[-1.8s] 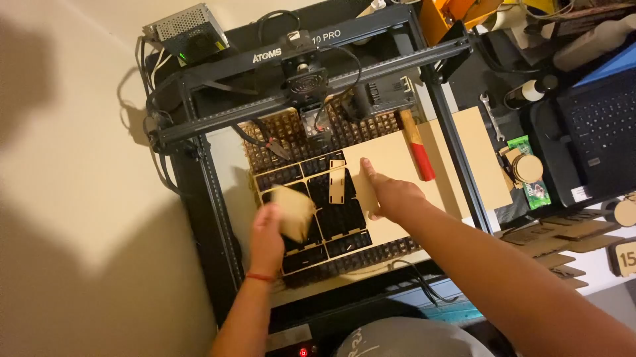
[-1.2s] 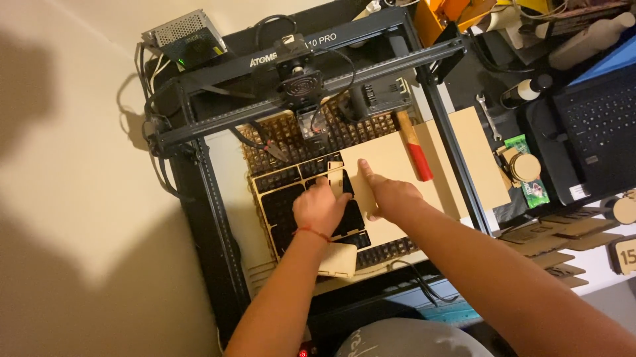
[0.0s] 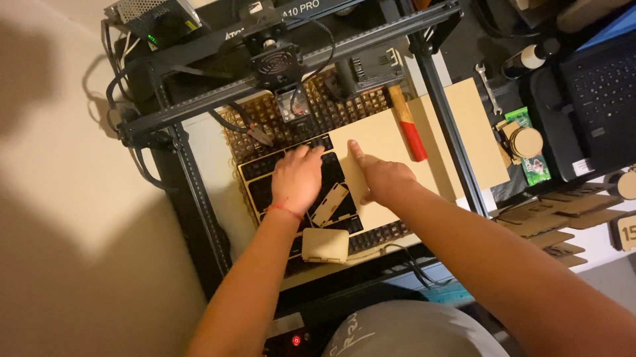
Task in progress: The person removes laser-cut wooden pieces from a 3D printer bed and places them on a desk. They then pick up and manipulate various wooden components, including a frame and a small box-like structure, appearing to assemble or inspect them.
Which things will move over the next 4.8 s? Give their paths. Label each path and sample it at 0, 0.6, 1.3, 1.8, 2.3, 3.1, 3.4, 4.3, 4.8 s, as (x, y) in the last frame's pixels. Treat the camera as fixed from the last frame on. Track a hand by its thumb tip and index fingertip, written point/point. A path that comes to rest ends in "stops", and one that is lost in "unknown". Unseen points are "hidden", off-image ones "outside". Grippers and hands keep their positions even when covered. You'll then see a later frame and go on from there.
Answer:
left hand: (320, 163)/(319, 153) (326, 146)/(322, 142) (287, 160)/(278, 157) (307, 150)/(307, 148) (306, 150)/(307, 148) (275, 179)/(276, 177) (285, 160)/(284, 157) (287, 149)/(291, 148) (285, 148)/(290, 144)
right hand: (363, 205)/(353, 140) (365, 206)/(356, 143) (364, 205)/(355, 139) (363, 205)/(353, 139) (363, 204)/(354, 140) (323, 156)/(324, 158) (316, 152)/(318, 152) (316, 174)/(316, 167) (362, 179)/(360, 166)

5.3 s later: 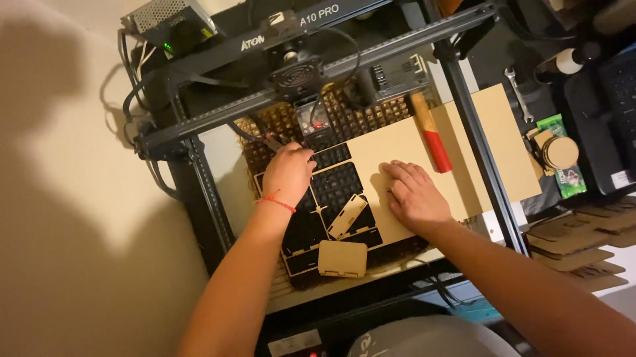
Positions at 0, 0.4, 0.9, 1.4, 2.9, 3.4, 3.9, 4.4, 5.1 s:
left hand: (313, 164)/(309, 155) (314, 160)/(310, 156) (309, 161)/(309, 154) (291, 166)/(299, 168) (306, 180)/(301, 176) (300, 183)/(298, 179) (298, 183)/(292, 185) (304, 181)/(297, 178) (297, 182)/(299, 173)

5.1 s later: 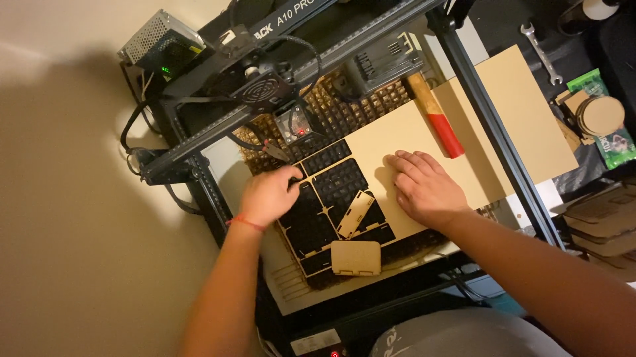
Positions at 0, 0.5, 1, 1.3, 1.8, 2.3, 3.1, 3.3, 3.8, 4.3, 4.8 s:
left hand: (298, 187)/(300, 177) (310, 192)/(302, 193) (311, 191)/(304, 196) (260, 194)/(260, 193) (275, 162)/(269, 163) (277, 165)/(274, 164) (320, 189)/(313, 175) (320, 189)/(312, 183) (315, 183)/(306, 174) (314, 184)/(305, 173) (314, 182)/(310, 180)

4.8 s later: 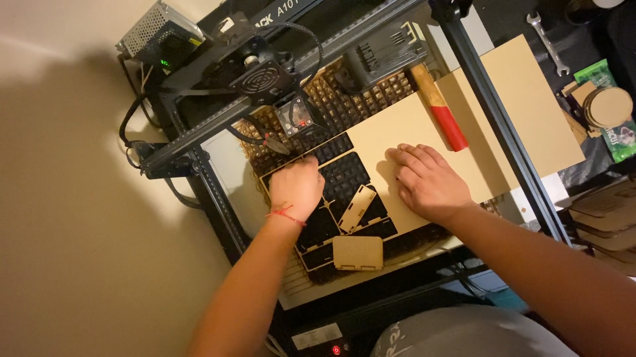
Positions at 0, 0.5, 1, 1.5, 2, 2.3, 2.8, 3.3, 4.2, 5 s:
left hand: (315, 176)/(311, 174) (317, 174)/(311, 170) (303, 165)/(306, 163) (316, 178)/(310, 176) (316, 176)/(310, 177) (318, 177)/(310, 172) (315, 172)/(316, 172) (317, 181)/(316, 177) (316, 182)/(314, 189) (323, 184)/(317, 187)

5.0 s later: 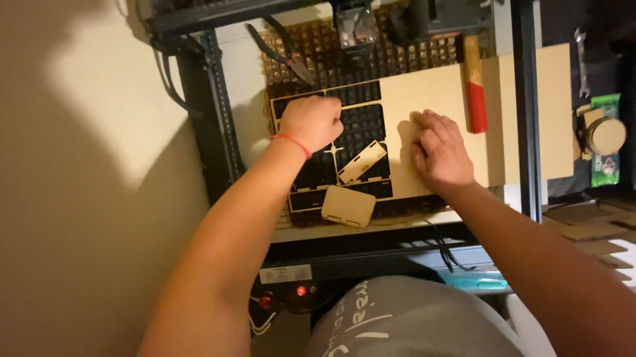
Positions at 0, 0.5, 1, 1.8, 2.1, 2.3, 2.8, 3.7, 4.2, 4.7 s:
left hand: (339, 123)/(330, 125) (284, 186)/(283, 196) (281, 182)/(278, 194) (291, 155)/(293, 172) (288, 159)/(291, 175) (284, 160)/(287, 176) (287, 166)/(291, 181) (292, 174)/(297, 186) stops
right hand: (415, 142)/(414, 139) (339, 200)/(341, 206) (313, 205)/(312, 206) (341, 122)/(337, 119) (338, 123)/(343, 124) (339, 123)/(343, 126) (346, 123)/(350, 128) (335, 122)/(341, 125) (345, 123)/(339, 121) (336, 123)/(329, 116)

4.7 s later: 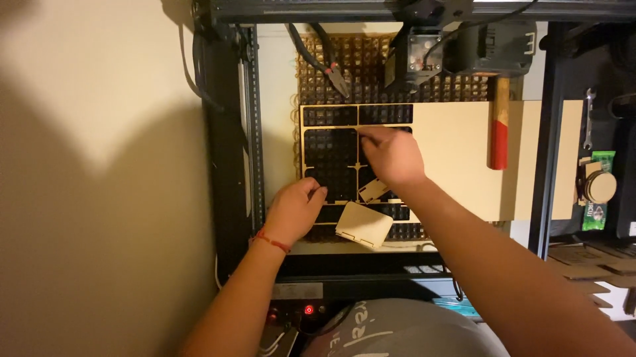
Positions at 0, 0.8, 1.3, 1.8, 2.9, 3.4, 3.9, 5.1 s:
left hand: (319, 187)/(321, 200) (320, 188)/(318, 203) (320, 187)/(318, 200) (320, 186)/(319, 200) (321, 188)/(317, 200) (319, 188)/(324, 192) (421, 276)/(456, 222) unknown
right hand: (364, 139)/(357, 131) (386, 146)/(381, 139) (367, 156)/(362, 135) (372, 153)/(361, 138) (351, 140)/(355, 142) (444, 199)/(439, 192) (427, 227)/(403, 224) outside

